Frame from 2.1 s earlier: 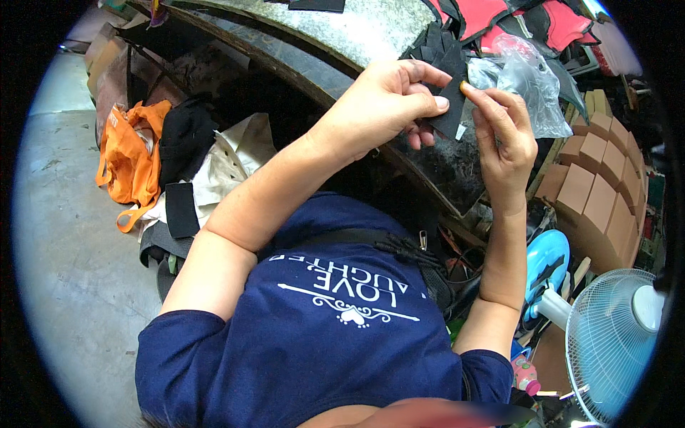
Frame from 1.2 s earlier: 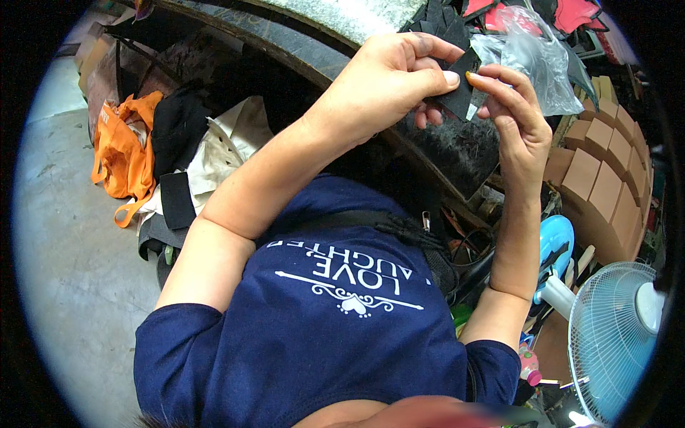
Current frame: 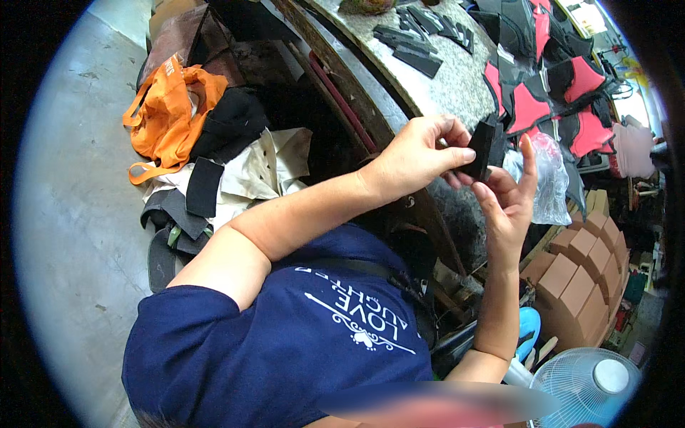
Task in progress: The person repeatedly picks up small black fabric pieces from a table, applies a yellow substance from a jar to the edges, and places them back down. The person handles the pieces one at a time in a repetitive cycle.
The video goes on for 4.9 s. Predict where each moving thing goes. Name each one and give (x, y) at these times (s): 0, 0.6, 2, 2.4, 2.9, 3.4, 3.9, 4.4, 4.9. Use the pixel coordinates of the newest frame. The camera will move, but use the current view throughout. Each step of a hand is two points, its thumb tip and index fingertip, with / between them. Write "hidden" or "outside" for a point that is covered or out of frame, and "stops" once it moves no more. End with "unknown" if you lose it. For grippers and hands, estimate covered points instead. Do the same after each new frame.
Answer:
small black fabric piece: (481, 150) (438, 74) (435, 66) stops
small black fabric piece: hidden hidden hidden hidden hidden (522, 158) (493, 170) (477, 190) (475, 194)
left hand: (473, 153)/(469, 147) (439, 112)/(434, 90) (426, 98)/(433, 80) (463, 165)/(479, 156) (462, 171)/(473, 162) (461, 171)/(473, 162) (485, 170)/(489, 158) (484, 180)/(482, 169) (483, 174)/(482, 172)
right hand: (477, 181)/(521, 139) (446, 87)/(456, 32) (521, 140)/(538, 104) (488, 157)/(531, 124) (479, 158)/(521, 116) (533, 168)/(569, 146) (489, 198)/(526, 161) (490, 193)/(488, 163) (496, 197)/(489, 172)

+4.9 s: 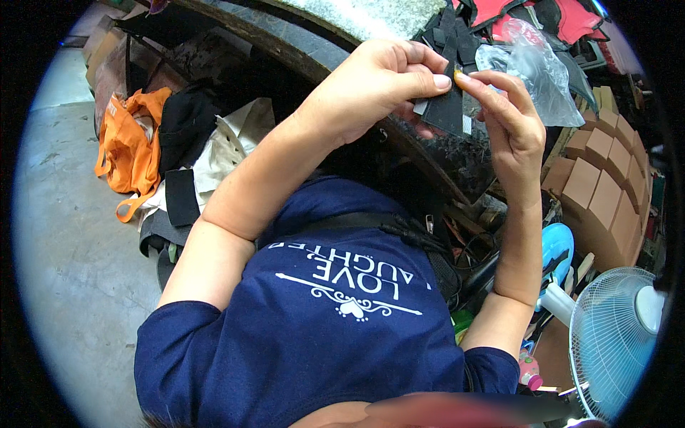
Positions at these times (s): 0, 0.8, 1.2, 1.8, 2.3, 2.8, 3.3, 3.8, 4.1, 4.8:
small black fabric piece: (445, 105) (412, 34) outside stops
small black fabric piece: hidden hidden hidden hidden hidden hidden (465, 59) (451, 98) (450, 111) (447, 114)
left hand: (449, 78)/(451, 77) (404, 38)/(397, 27) (362, 5)/outside (345, 6)/outside (338, 0)/outside (395, 25)/(413, 12) (417, 61)/(435, 47) (455, 88)/(448, 73) (455, 96)/(447, 84) (449, 89)/(447, 81)
right hand: (480, 103)/(458, 74) (503, 104)/(476, 74) outside outside outside (483, 69)/(511, 22) (469, 80)/(510, 25) (479, 109)/(485, 69) (480, 107)/(464, 80) (480, 117)/(462, 101)

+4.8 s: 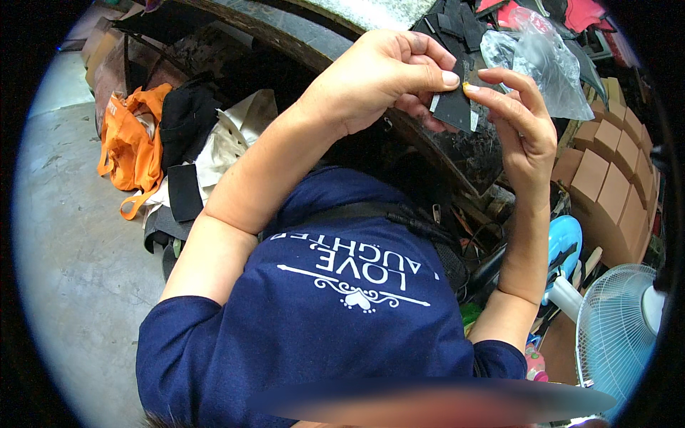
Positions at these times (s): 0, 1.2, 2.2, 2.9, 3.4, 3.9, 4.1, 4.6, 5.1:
small black fabric piece: (454, 102) outside outside stops
small black fabric piece: hidden hidden hidden hidden (481, 35) (474, 47) (451, 60) (454, 84) (449, 61)
left hand: (455, 75)/(453, 68) (385, 22)/outside (406, 31)/outside (391, 19)/outside (446, 78)/(452, 49) (461, 54)/(460, 37) (451, 51)/(447, 47) (458, 63)/(456, 59) (446, 41)/(447, 45)
right hand: (488, 106)/(469, 88) outside unknown

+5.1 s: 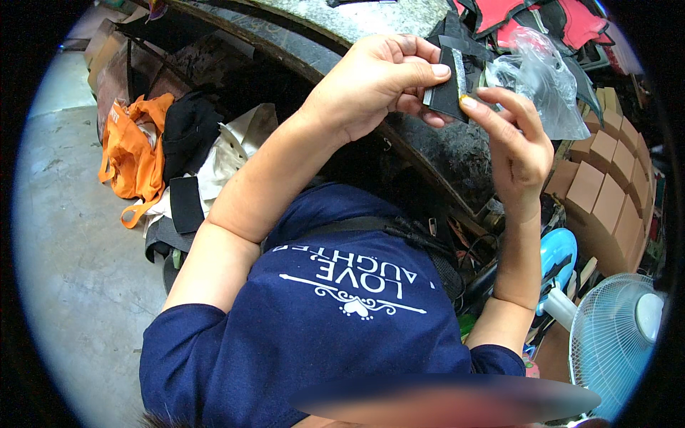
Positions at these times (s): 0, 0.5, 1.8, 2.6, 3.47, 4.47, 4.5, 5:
small black fabric piece: (448, 86) (429, 38) outside stops
small black fabric piece: (468, 48) (468, 48) (468, 48) (468, 48) (447, 38) (458, 102) (458, 102) (453, 86)
left hand: (446, 67)/(446, 69) (412, 34)/(402, 20) (417, 59)/(405, 22) (434, 64)/(439, 37) (434, 46)/(437, 29) (460, 89)/(460, 70) (460, 90)/(461, 71) (453, 73)/(455, 61)
right hand: (486, 122)/(465, 101) (448, 59)/(479, 3) unknown

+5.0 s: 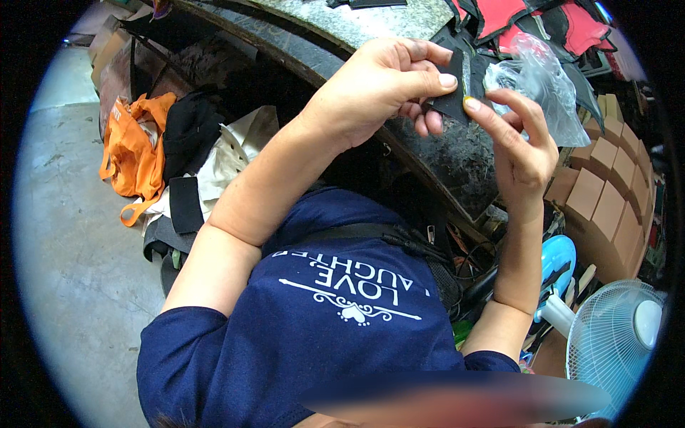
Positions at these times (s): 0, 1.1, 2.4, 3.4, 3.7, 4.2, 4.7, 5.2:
small black fabric piece: (453, 91) (398, 10) outside stops
small black fabric piece: hidden hidden hidden (489, 84) (478, 132) (470, 119) (471, 126) (467, 81)
left hand: (453, 78)/(456, 66) (419, 59)/(407, 23) (421, 59)/(406, 16) (463, 83)/(469, 42) (461, 120)/(482, 100) (465, 114)/(465, 103) (462, 114)/(464, 108) (456, 82)/(454, 79)
right hand: (489, 122)/(466, 100) (430, 18)/outside outside (504, 107)/(535, 61) (497, 125)/(533, 64) (488, 123)/(484, 90) (489, 124)/(483, 98) (490, 148)/(494, 116)

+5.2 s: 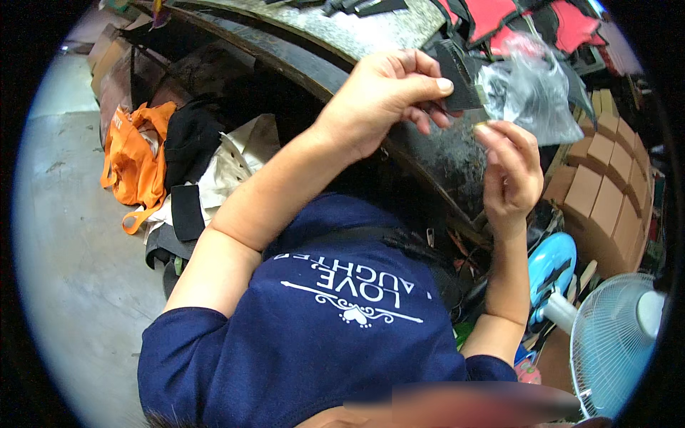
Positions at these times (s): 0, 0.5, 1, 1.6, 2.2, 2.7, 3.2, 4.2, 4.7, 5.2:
small black fabric piece: (459, 83) (409, 17) (391, 10) (391, 10) (391, 10) (391, 10) (391, 10) (391, 10) (391, 10) hidden
small black fabric piece: hidden hidden hidden hidden hidden (509, 69) (450, 89) (444, 86) (421, 36) (406, 14)
left hand: (449, 85)/(447, 82) (429, 90)/(425, 80) (420, 73)/(410, 32) (425, 76)/(411, 32) (408, 63)/(404, 31) (419, 72)/(417, 51) (446, 91)/(448, 86) (439, 80)/(439, 72) (421, 67)/(431, 61) (399, 73)/(406, 60)
right hand: (485, 148)/(487, 117) (440, 23)/outside outside outside (481, 57)/(480, 2) (522, 91)/(555, 57) (477, 111)/(479, 69) (486, 134)/(464, 112) (445, 44)/outside (449, 55)/outside

